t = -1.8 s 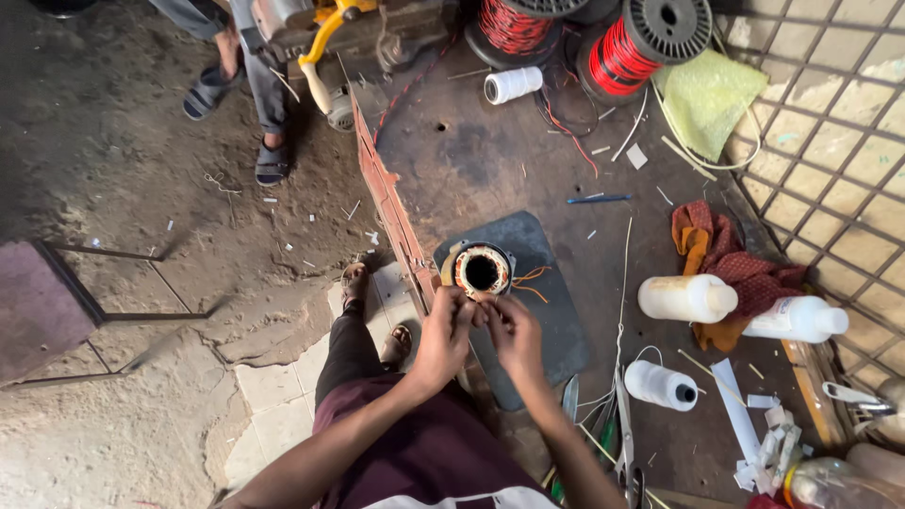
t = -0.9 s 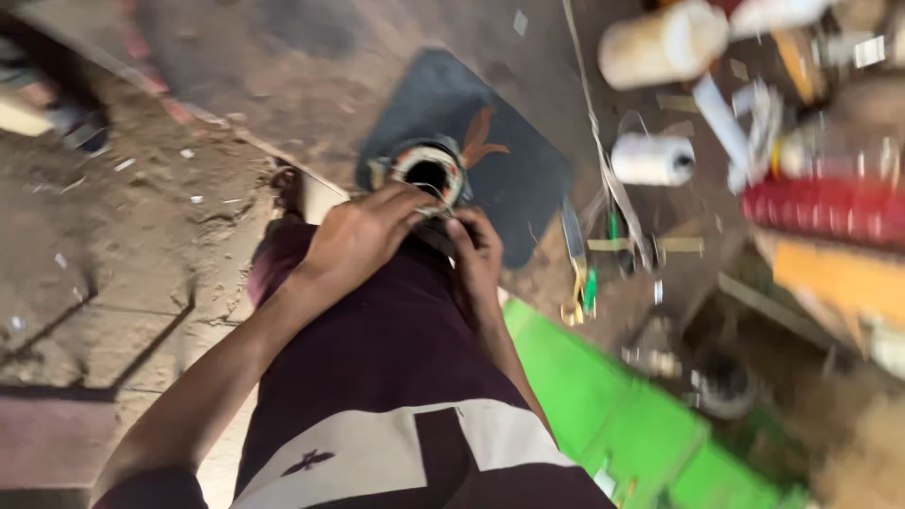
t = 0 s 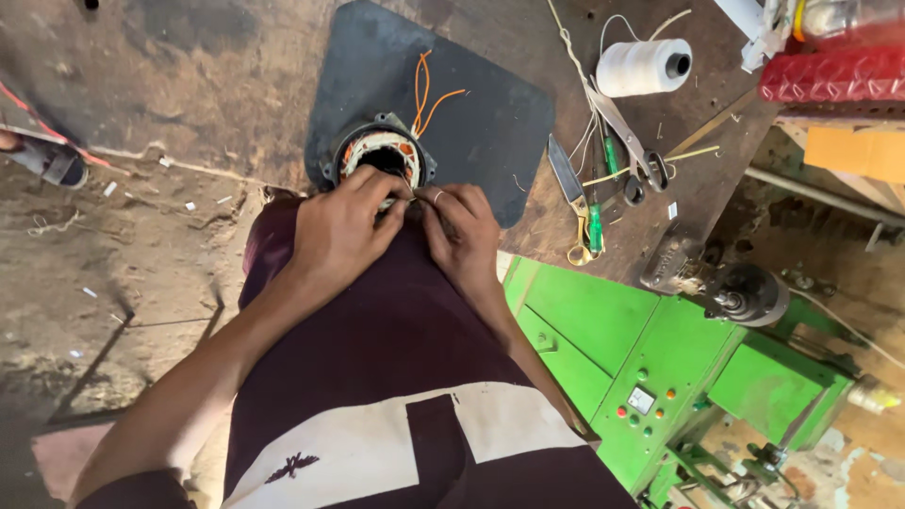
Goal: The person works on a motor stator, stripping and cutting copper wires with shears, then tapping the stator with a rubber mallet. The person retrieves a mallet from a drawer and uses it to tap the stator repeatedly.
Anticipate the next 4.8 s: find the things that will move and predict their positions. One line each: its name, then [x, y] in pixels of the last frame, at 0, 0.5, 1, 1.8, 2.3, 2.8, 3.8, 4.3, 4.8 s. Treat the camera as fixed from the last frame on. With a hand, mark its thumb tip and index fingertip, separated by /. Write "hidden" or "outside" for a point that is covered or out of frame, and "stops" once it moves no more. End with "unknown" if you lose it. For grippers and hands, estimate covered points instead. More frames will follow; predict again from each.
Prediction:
gold-handled shears: [575, 201] [575, 201] [575, 201] [575, 201] [575, 201] [575, 201] [578, 200] [579, 217] [470, 249]
thin copper wire piece: [421, 198] [425, 205] [425, 207] hidden hidden [454, 202] hidden hidden hidden
short white string: [410, 195] [410, 199] [410, 202] hidden hidden [439, 191] hidden hidden hidden
left hand: [406, 204]/[400, 193] [407, 223]/[403, 210] [374, 195]/[376, 187] [421, 209]/[426, 215] [417, 166]/[408, 193] [426, 148]/[426, 165] [398, 195]/[398, 193] [410, 231]/[415, 209] [385, 208]/[383, 209]
right hand: [428, 206]/[427, 192] [426, 206]/[422, 205] [428, 216]/[428, 209] [422, 208]/[440, 200] [413, 217]/[446, 217] [450, 208]/[459, 204] [593, 245]/[603, 224] [585, 263]/[579, 246] [534, 263]/[500, 292]

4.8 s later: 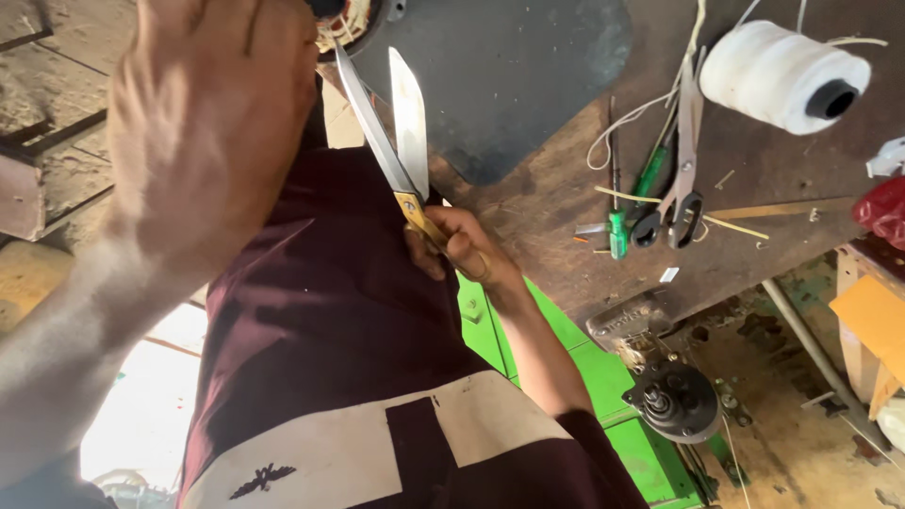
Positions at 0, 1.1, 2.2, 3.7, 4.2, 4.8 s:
gold-handled shears: [403, 177] [355, 116] [607, 97] stops
thin copper wire piece: hidden hidden [529, 248] [565, 183] [529, 236] [517, 253]
left hand: [267, 19]/[261, 15] [346, 115]/[338, 117] [568, 238]/[575, 212] [562, 194]/[569, 177] [499, 265]/[510, 243] [505, 282]/[511, 263]
right hand: [470, 247]/[420, 253] [380, 210]/[375, 193] [551, 225]/[556, 208] [557, 194]/[563, 167] [541, 232]/[542, 220] [568, 211]/[563, 187]

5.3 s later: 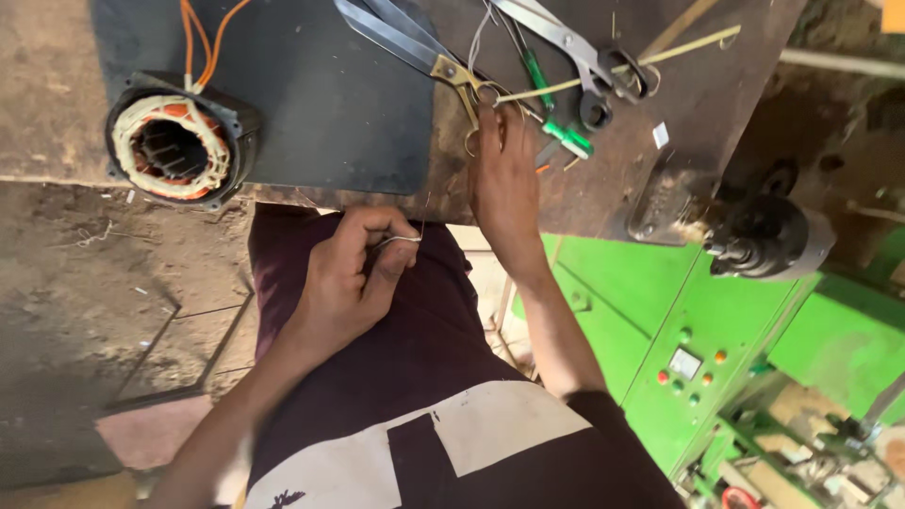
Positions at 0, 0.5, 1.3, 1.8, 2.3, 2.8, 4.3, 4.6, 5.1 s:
gold-handled shears: [441, 64] [459, 138] [469, 273] [462, 283] [461, 285] [442, 256] [461, 245] [541, 177] [592, 128]
thin copper wire piece: [417, 233] [421, 195] [413, 141] [401, 160] [406, 163] hidden [370, 200] [427, 207] [384, 200]
short white string: [399, 239] [403, 199] [406, 164] [384, 161] [361, 158] [424, 220] [434, 232] [412, 211] [434, 239]
left hand: [408, 246]/[401, 229] [407, 203]/[402, 190] [390, 170]/[401, 146] [382, 177]/[393, 157] [388, 189]/[399, 170] [403, 232]/[421, 211] [416, 240]/[416, 225] [417, 218]/[406, 203] [447, 257]/[434, 229]
right hand: [480, 144]/[484, 103] [469, 187]/[463, 143] [552, 301]/[453, 330] [541, 308]/[450, 337] [541, 308]/[448, 339] [518, 290]/[417, 295] [529, 295]/[411, 256] [517, 220]/[514, 179] [582, 152]/[608, 116]

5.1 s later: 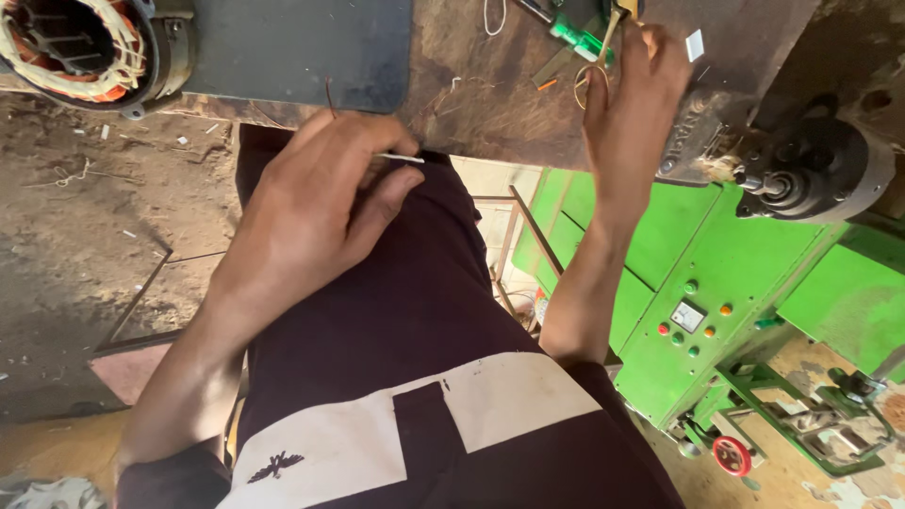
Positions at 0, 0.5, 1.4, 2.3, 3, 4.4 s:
thin copper wire piece: [334, 102] [453, 161] [342, 197] hidden outside outside
short white string: [402, 157] [434, 180] hidden hidden hidden hidden
left hand: [419, 182]/[400, 143] [431, 190]/[415, 181] [310, 277]/[306, 252] outside outside outside
right hand: [596, 64]/[632, 12] [484, 151]/[480, 145] [390, 131]/[406, 88] outside outside outside

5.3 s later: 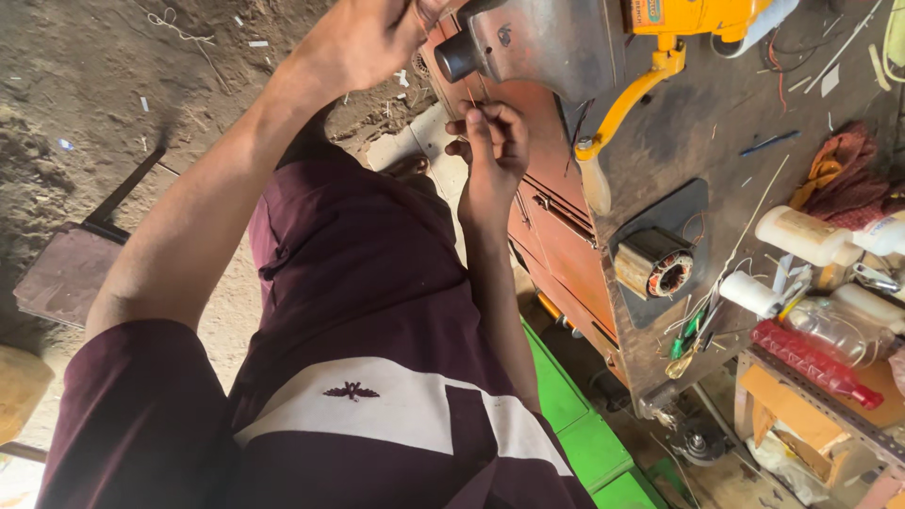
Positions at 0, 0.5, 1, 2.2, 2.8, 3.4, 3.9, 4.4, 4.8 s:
thin copper wire piece: [471, 96] [451, 87] [457, 74] [458, 203] [538, 283] [581, 333] [642, 369] [690, 379] [698, 367]
long white string: hidden [371, 32] [427, 49] [397, 148] [528, 233] [563, 268] [628, 310] [685, 350] [713, 363]
left hand: outside/[433, 10] [436, 69]/[441, 57] [426, 18]/[435, 31] [446, 182]/[440, 211] [514, 214]/[515, 222] [567, 358]/[601, 313] [644, 366]/[653, 361] [683, 382]/[688, 375] [704, 369]/[715, 368]
right hand: [473, 114]/[483, 108] [453, 97]/[460, 88] [456, 91]/[460, 87] [447, 215]/[455, 198] [543, 289]/[537, 287] [569, 348]/[557, 344] [637, 369]/[630, 367] [689, 380]/[697, 376] [694, 363]/[688, 355]

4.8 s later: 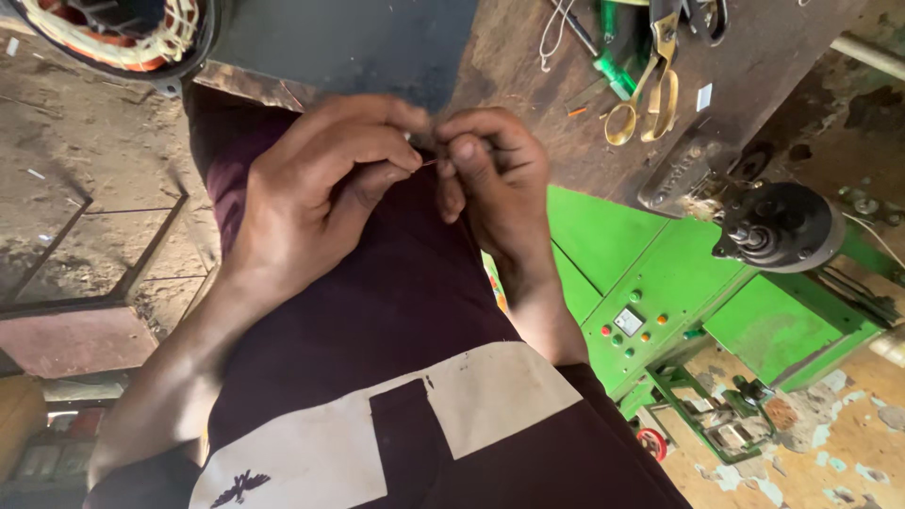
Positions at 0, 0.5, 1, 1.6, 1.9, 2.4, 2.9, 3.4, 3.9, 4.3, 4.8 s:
gold-handled shears: [653, 71] [658, 56] [655, 76] [494, 167] [491, 169] [487, 163] [482, 141] [516, 72] [609, 38] [583, 52] [308, 191]
thin copper wire piece: [430, 160] [456, 92] outside outside outside outside outside [468, 81] [463, 80] [408, 129] [197, 246]
long white string: [407, 139] [453, 90] outside outside outside outside outside [478, 79] [462, 66] [417, 120] [196, 243]
left hand: [403, 167]/[399, 155] [443, 85]/[433, 78] outside outside outside outside outside [451, 86]/[448, 73] [452, 54]/[436, 57] [390, 132]/[375, 103] [175, 277]/[82, 275]
right hand: [461, 141]/[445, 131] [631, 105]/[663, 71] [627, 121]/[644, 115] [608, 227]/[512, 260] [603, 218]/[509, 259] [600, 219]/[503, 260] [584, 211]/[483, 246] [584, 168]/[427, 154] [599, 113]/[515, 124] [558, 134]/[594, 96] [209, 240]/[209, 211]

